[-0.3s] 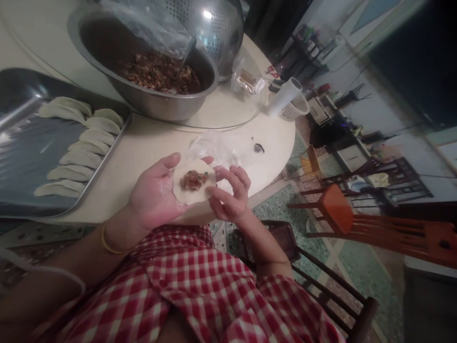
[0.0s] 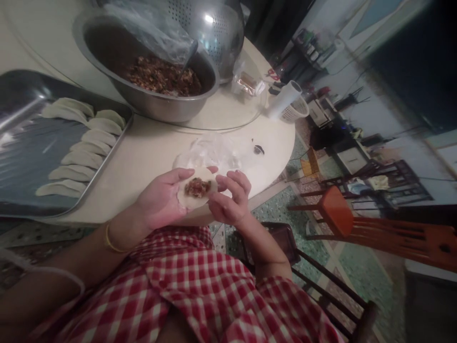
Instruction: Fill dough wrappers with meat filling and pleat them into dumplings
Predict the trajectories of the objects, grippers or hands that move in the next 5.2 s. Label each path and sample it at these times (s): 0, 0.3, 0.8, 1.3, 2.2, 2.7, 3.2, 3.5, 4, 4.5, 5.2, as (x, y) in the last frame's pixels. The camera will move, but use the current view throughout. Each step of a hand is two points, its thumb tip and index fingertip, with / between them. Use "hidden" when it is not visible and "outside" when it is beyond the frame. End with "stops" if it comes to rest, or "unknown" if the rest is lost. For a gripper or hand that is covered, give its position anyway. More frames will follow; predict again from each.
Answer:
meat-filled dumpling wrapper: (197, 188) (193, 192) (195, 195) (193, 199) (199, 199) (194, 189) (192, 185) (192, 181) (190, 179) stops
left hand: (198, 175)/(216, 168) (202, 184)/(213, 176) (202, 183)/(216, 178) (206, 200)/(210, 199) (199, 186)/(208, 196) (191, 176)/(202, 176) (188, 181)/(188, 182) (189, 177)/(187, 171) (189, 176)/(189, 180) (189, 175)/(189, 176) (180, 175)/(183, 172)
right hand: (207, 201)/(203, 199) (200, 207)/(198, 206) (202, 204)/(197, 209) (195, 210)/(192, 212) (197, 198)/(195, 185) (203, 192)/(203, 188) (199, 185)/(201, 176) (200, 183)/(202, 176) (198, 180)/(197, 173) stops

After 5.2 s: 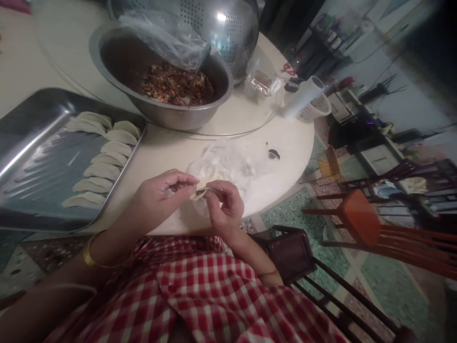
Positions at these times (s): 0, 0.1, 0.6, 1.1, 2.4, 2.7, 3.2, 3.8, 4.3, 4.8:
meat-filled dumpling wrapper: (200, 192) (200, 193) (197, 193) (197, 196) (195, 194) (192, 191) (196, 187) (203, 185) (216, 184) (215, 190)
left hand: (193, 189)/(195, 184) (194, 191)/(195, 188) (195, 191)/(194, 196) (193, 189)/(192, 192) (190, 193)/(187, 197) (193, 192)/(196, 187) (193, 191)/(194, 180) (207, 183)/(212, 167) (222, 189)/(211, 179) (218, 193)/(214, 191)
right hand: (209, 194)/(209, 189) (210, 194)/(210, 189) (205, 193)/(202, 186) (202, 197)/(198, 191) (204, 196)/(201, 190) (204, 197)/(202, 186) (206, 194)/(206, 180) (220, 191)/(217, 168) (233, 190)/(234, 181) (227, 188)/(227, 183)

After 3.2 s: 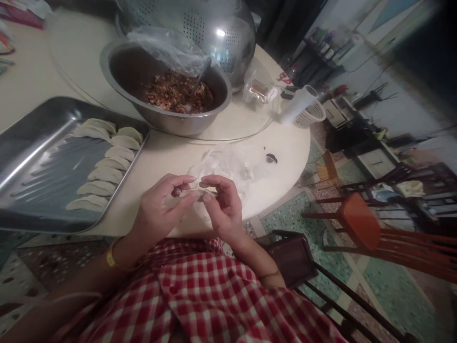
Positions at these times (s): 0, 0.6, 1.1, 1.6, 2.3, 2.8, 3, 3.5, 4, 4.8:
meat-filled dumpling wrapper: (197, 190) (204, 187) (216, 186) (214, 192) (212, 191) (216, 191) (216, 192) (216, 193) (217, 189) (214, 193)
left hand: (193, 193)/(194, 182) (207, 186)/(212, 171) (221, 191)/(211, 182) (217, 195)/(214, 193) (207, 187)/(212, 185) (215, 188)/(217, 187) (214, 187)/(216, 186) (219, 198)/(219, 193) (218, 187)/(214, 186) (220, 187)/(218, 188)
right hand: (206, 196)/(207, 182) (219, 193)/(216, 171) (232, 192)/(232, 183) (227, 191)/(226, 185) (231, 192)/(232, 185) (229, 192)/(228, 186) (227, 195)/(228, 188) (230, 188)/(230, 183) (225, 197)/(225, 188) (225, 196)/(221, 195)

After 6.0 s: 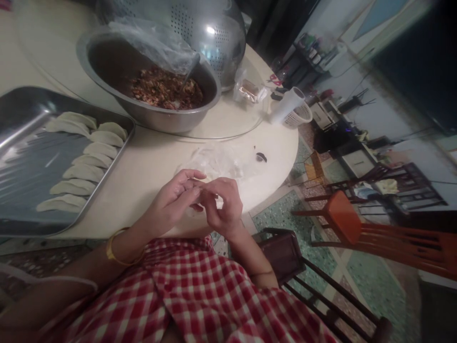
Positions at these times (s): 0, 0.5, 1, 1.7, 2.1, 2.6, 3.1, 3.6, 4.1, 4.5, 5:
meat-filled dumpling wrapper: (199, 189) (203, 192) (205, 190) (209, 204) (213, 214) (211, 214) (214, 214) stops
left hand: (203, 188)/(205, 179) (204, 191)/(204, 183) (208, 188)/(206, 184) (210, 202)/(211, 200) (211, 213)/(218, 215) (208, 213)/(210, 213) (207, 212)/(211, 217) (218, 214)/(227, 210) (215, 211)/(213, 212) (216, 215)/(212, 215) (214, 209)/(209, 211)
right hand: (208, 194)/(204, 191) (221, 200)/(227, 187) (216, 197)/(223, 187) (225, 179)/(214, 159) (224, 181)/(195, 165) (219, 179)/(195, 172) (218, 181)/(202, 173) (224, 182)/(208, 170) (224, 183)/(207, 170) (227, 184)/(207, 171) (231, 184)/(210, 170)

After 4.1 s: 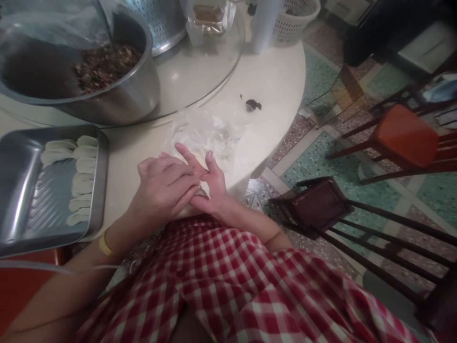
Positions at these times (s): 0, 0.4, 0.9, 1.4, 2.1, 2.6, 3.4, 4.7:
meat-filled dumpling wrapper: (203, 190) (204, 190) (201, 189) (199, 187) (197, 187) stops
left hand: (197, 185)/(197, 187) (199, 189)/(197, 190) (193, 184)/(192, 187) (188, 184)/(186, 189) (184, 184)/(182, 190) (183, 187)/(179, 193) (176, 188)/(175, 188) (180, 187)/(176, 184)
right hand: (205, 153)/(172, 145) (205, 152)/(170, 147) (210, 150)/(176, 145) (213, 150)/(185, 142) (217, 152)/(189, 138) stops

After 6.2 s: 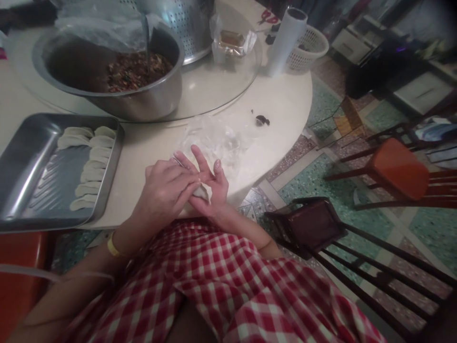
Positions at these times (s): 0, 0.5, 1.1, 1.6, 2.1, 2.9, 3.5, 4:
meat-filled dumpling wrapper: (201, 191) (202, 193) (205, 197) (200, 188) (195, 186) (162, 193) (46, 182) (67, 155)
left hand: (198, 184)/(202, 185) (201, 189)/(201, 189) (207, 197)/(211, 192) (184, 180)/(193, 177) (181, 185)/(182, 184) (148, 189)/(165, 185) (11, 181)/(35, 178) (57, 151)/(67, 156)
right hand: (215, 162)/(186, 154) (211, 155)/(183, 149) (209, 156)/(181, 150) (218, 156)/(192, 145) (216, 154)/(190, 141) (171, 154)/(138, 146) (131, 145)/(91, 145) (176, 131)/(147, 123)

